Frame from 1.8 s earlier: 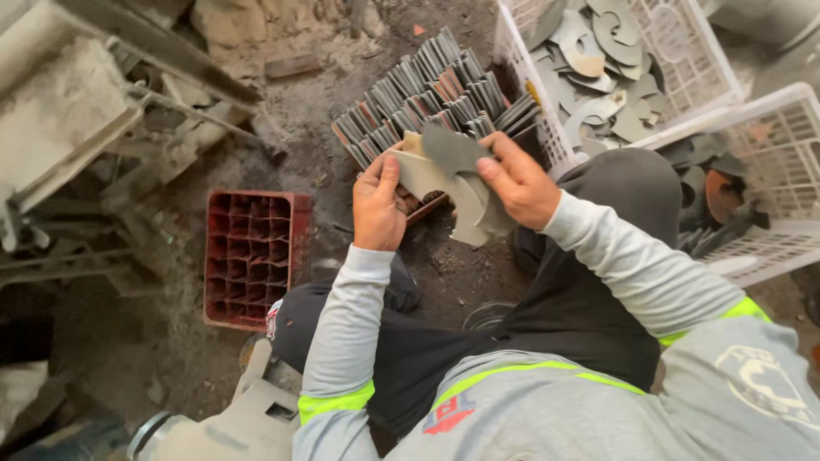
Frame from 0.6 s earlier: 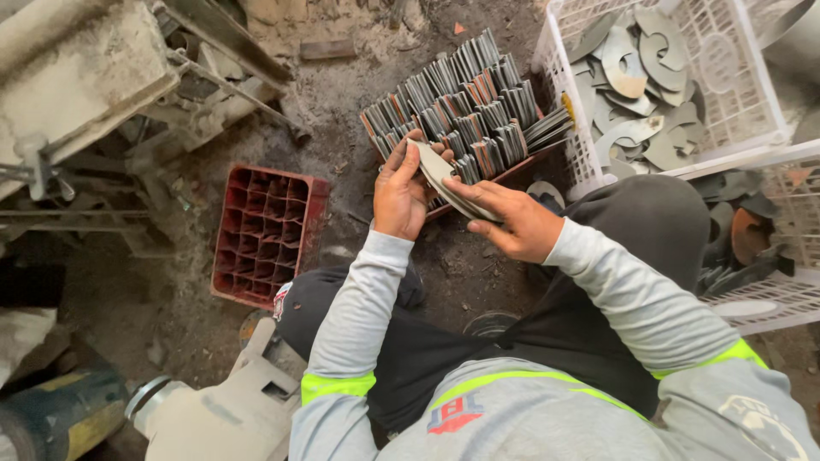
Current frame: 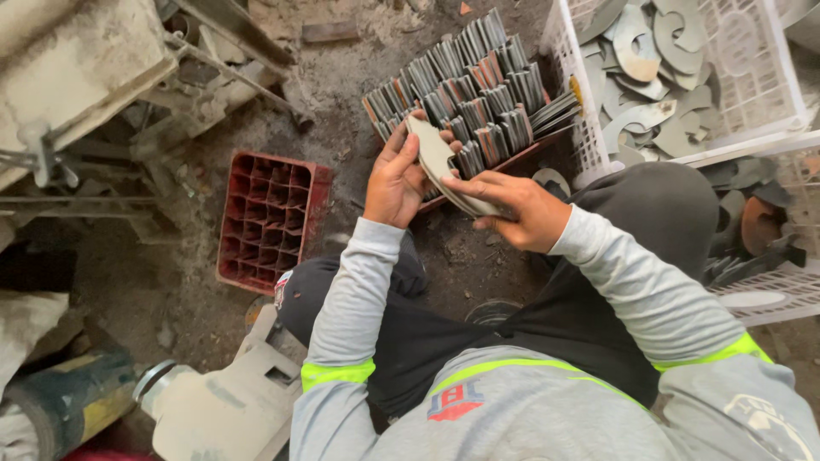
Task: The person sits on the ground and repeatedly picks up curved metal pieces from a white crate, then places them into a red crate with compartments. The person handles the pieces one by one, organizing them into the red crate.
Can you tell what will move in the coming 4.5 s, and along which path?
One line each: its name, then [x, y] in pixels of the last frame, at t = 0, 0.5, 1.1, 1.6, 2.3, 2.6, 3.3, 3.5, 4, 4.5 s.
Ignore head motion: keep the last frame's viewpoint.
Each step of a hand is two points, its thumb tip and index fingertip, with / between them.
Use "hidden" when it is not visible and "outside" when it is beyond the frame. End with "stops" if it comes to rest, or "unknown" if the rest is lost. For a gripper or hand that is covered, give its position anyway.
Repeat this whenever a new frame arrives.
red crate packed with metal pieces: [468, 100] [468, 100] [468, 100] [468, 100] [438, 111] [435, 111] [360, 67] stops
red crate with open compartments: [272, 223] [272, 223] [272, 223] [272, 223] [272, 223] [272, 223] [272, 223] [272, 223] [288, 219] [292, 216]
stack of curved gray metal pieces: [445, 166] [396, 176] [410, 184] [399, 174] hidden hidden hidden hidden hidden hidden
left hand: [410, 135]/[423, 112] [391, 151]/[382, 129] [412, 174]/[399, 154] [408, 190]/[383, 191] [371, 149]/[393, 145] [366, 153]/[381, 145] [288, 111]/[302, 125] [305, 167]/[288, 175] [338, 206]/[333, 206] [319, 201]/[317, 203]
right hand: [478, 227]/[443, 178] [484, 199]/[474, 158] [486, 219]/[476, 182] [516, 98]/[520, 80] [531, 18]/[529, 60] [526, 21]/[513, 41] outside outside [516, 109]/[516, 80] [537, 79]/[541, 43]

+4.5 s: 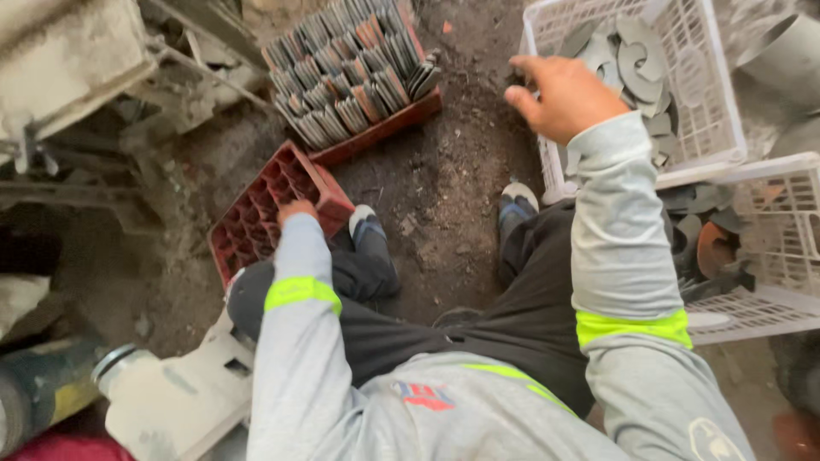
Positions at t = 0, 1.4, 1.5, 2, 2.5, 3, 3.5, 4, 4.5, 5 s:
red crate with open compartments: [278, 215] [440, 165] [432, 161] [419, 170] [423, 172] stops
stack of curved gray metal pieces: hidden hidden hidden hidden hidden hidden hidden [579, 112] [567, 123] [561, 63]
left hand: [306, 202]/[305, 204] [495, 192]/[500, 181] [483, 192]/[488, 177] [436, 218]/[446, 203] [438, 226]/[449, 206] [432, 188]/[436, 167] [399, 205]/[399, 183] [411, 205]/[411, 180] [420, 203]/[421, 177] [473, 155]/[473, 126]
right hand: [510, 94]/[516, 60] [548, 93]/[554, 63] [547, 91]/[554, 63] [538, 86]/[542, 54] [553, 90]/[560, 61] [721, 65]/[715, 57] [599, 78]/[621, 60] [587, 118]/[612, 104] [550, 138]/[574, 123] [573, 69]/[570, 63]

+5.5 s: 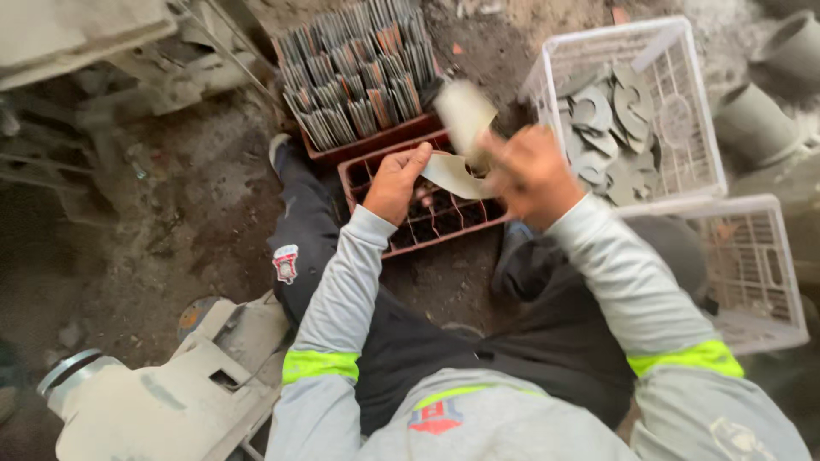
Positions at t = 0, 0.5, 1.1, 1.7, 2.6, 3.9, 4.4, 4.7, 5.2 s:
stack of curved gray metal pieces: [461, 147] [432, 172] [476, 151] [433, 162] [394, 196] [400, 268] [408, 271] [442, 213] [440, 192]
dark curved metal piece: hidden hidden hidden hidden hidden hidden [768, 165] [578, 108] [478, 178]
left hand: [425, 146]/[445, 159] [386, 124]/[421, 149] [419, 148]/[433, 148] [405, 143]/[418, 127] [386, 158]/[390, 141] [434, 262]/[433, 230] [434, 271]/[430, 234] [454, 201]/[449, 178] [434, 158]/[438, 149]
right hand: [504, 176]/[489, 140] [463, 216]/[447, 182] [520, 149]/[525, 148] [457, 203]/[441, 166] [678, 270]/[680, 272] [637, 273]/[642, 273] [757, 170]/[767, 168] [585, 115]/[589, 94] [483, 173]/[478, 167]

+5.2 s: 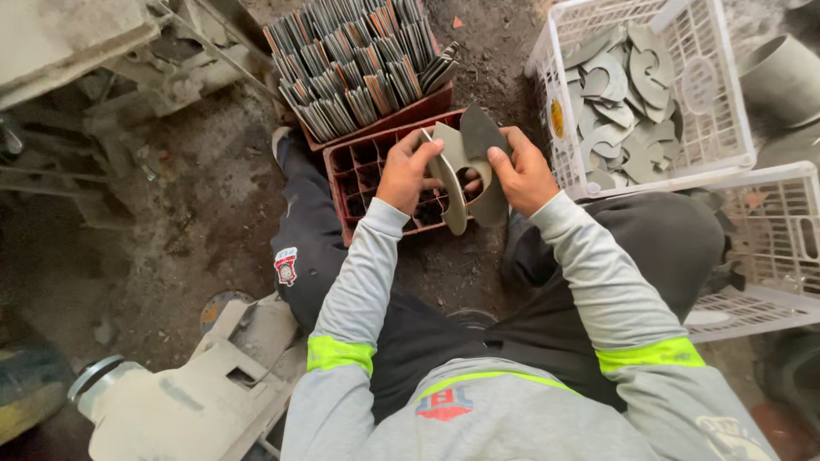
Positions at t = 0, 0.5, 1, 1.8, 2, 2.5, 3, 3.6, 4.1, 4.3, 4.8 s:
red crate with open compartments: [404, 175] [404, 175] [404, 175] [418, 173] [429, 183] stops
stack of curved gray metal pieces: [446, 177] [446, 155] [435, 151] [398, 159] [391, 161] [447, 152] [486, 113] [498, 112] [491, 111] [499, 108] [499, 108]
dark curved metal piece: [484, 160] [448, 156] hidden hidden hidden hidden hidden hidden hidden hidden hidden
left hand: [438, 142]/[441, 132] [424, 139]/[439, 127] [400, 126]/[419, 110] [369, 130]/[371, 109] [366, 130]/[369, 110] [437, 127]/[433, 105] [479, 97]/[479, 76] [496, 111]/[496, 89] [488, 104]/[470, 80] [478, 110]/[454, 83] [445, 200]/[419, 169]
right hand: [489, 155]/[484, 148] [454, 182]/[449, 147] [447, 198]/[437, 155] [452, 222]/[441, 212] [460, 223]/[451, 218] [467, 204]/[467, 196] [539, 166]/[547, 138] [526, 175]/[533, 146] [522, 178]/[526, 150] [520, 177]/[525, 149] [513, 177]/[514, 149]

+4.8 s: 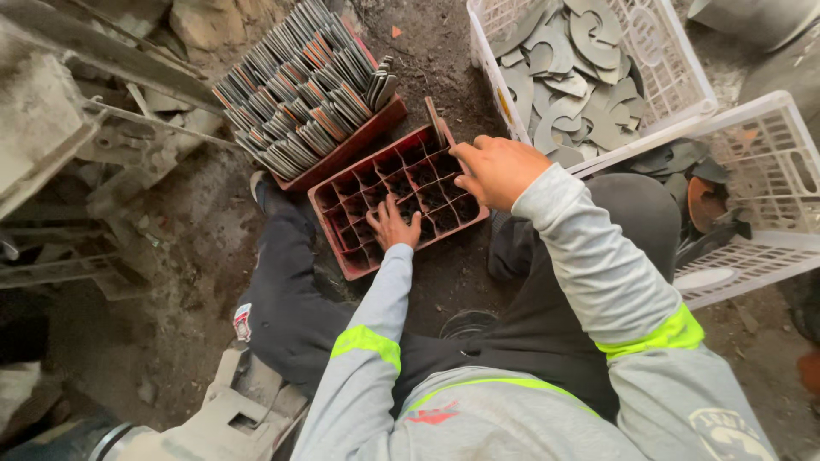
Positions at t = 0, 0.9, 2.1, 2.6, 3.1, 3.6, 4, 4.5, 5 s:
stack of curved gray metal pieces: hidden hidden [518, 92] [468, 135] [407, 149] [400, 152] [413, 197] [412, 190] [351, 186]
left hand: [422, 210]/[390, 185] [402, 181]/[382, 171] [400, 220]/[396, 199] [449, 178]/[447, 138] [378, 156]/[410, 158] [370, 154]/[407, 156] [374, 161]/[429, 186] [411, 198]/[423, 189] [308, 157]/[325, 145]
right hand: [460, 183]/[458, 153] [562, 138]/[562, 90] [525, 100]/[541, 89] [499, 139]/[494, 116] [504, 71]/[486, 55] [500, 134]/[448, 121] [450, 184]/[420, 173] [428, 191]/[400, 167] [405, 234]/[378, 194]

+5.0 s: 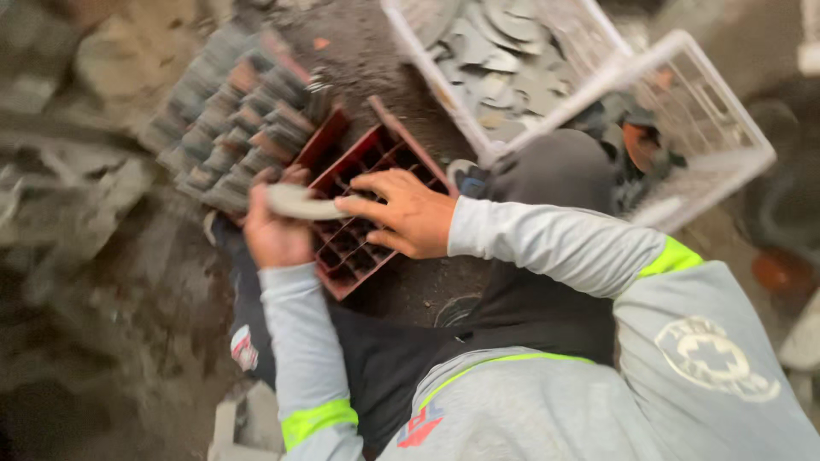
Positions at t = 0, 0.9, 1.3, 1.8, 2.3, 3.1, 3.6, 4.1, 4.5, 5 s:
stack of curved gray metal pieces: [305, 204] [340, 230] [365, 235] [373, 203] [357, 200] [332, 189] [335, 165] [359, 124] [374, 132] [377, 130]
rusty curved metal piece: hidden hidden [588, 141] [404, 69] [344, 175] hidden hidden hidden hidden hidden
left hand: [253, 186]/[268, 169] [318, 198]/[321, 186] [337, 190]/[336, 192] [322, 175]/[327, 170] [304, 184]/[312, 171] [298, 180]/[314, 155] [306, 156]/[311, 128] [350, 105]/[332, 84] [380, 126]/[360, 109] [379, 117]/[365, 97]
right hand: [371, 237]/[333, 203] [563, 162]/[564, 149] [604, 126]/[619, 125] [465, 117]/[456, 103] [382, 198]/[360, 179] [365, 233]/[334, 194] [373, 216]/[340, 165] [421, 136]/[414, 89] [415, 159]/[405, 111] [410, 182]/[400, 139]

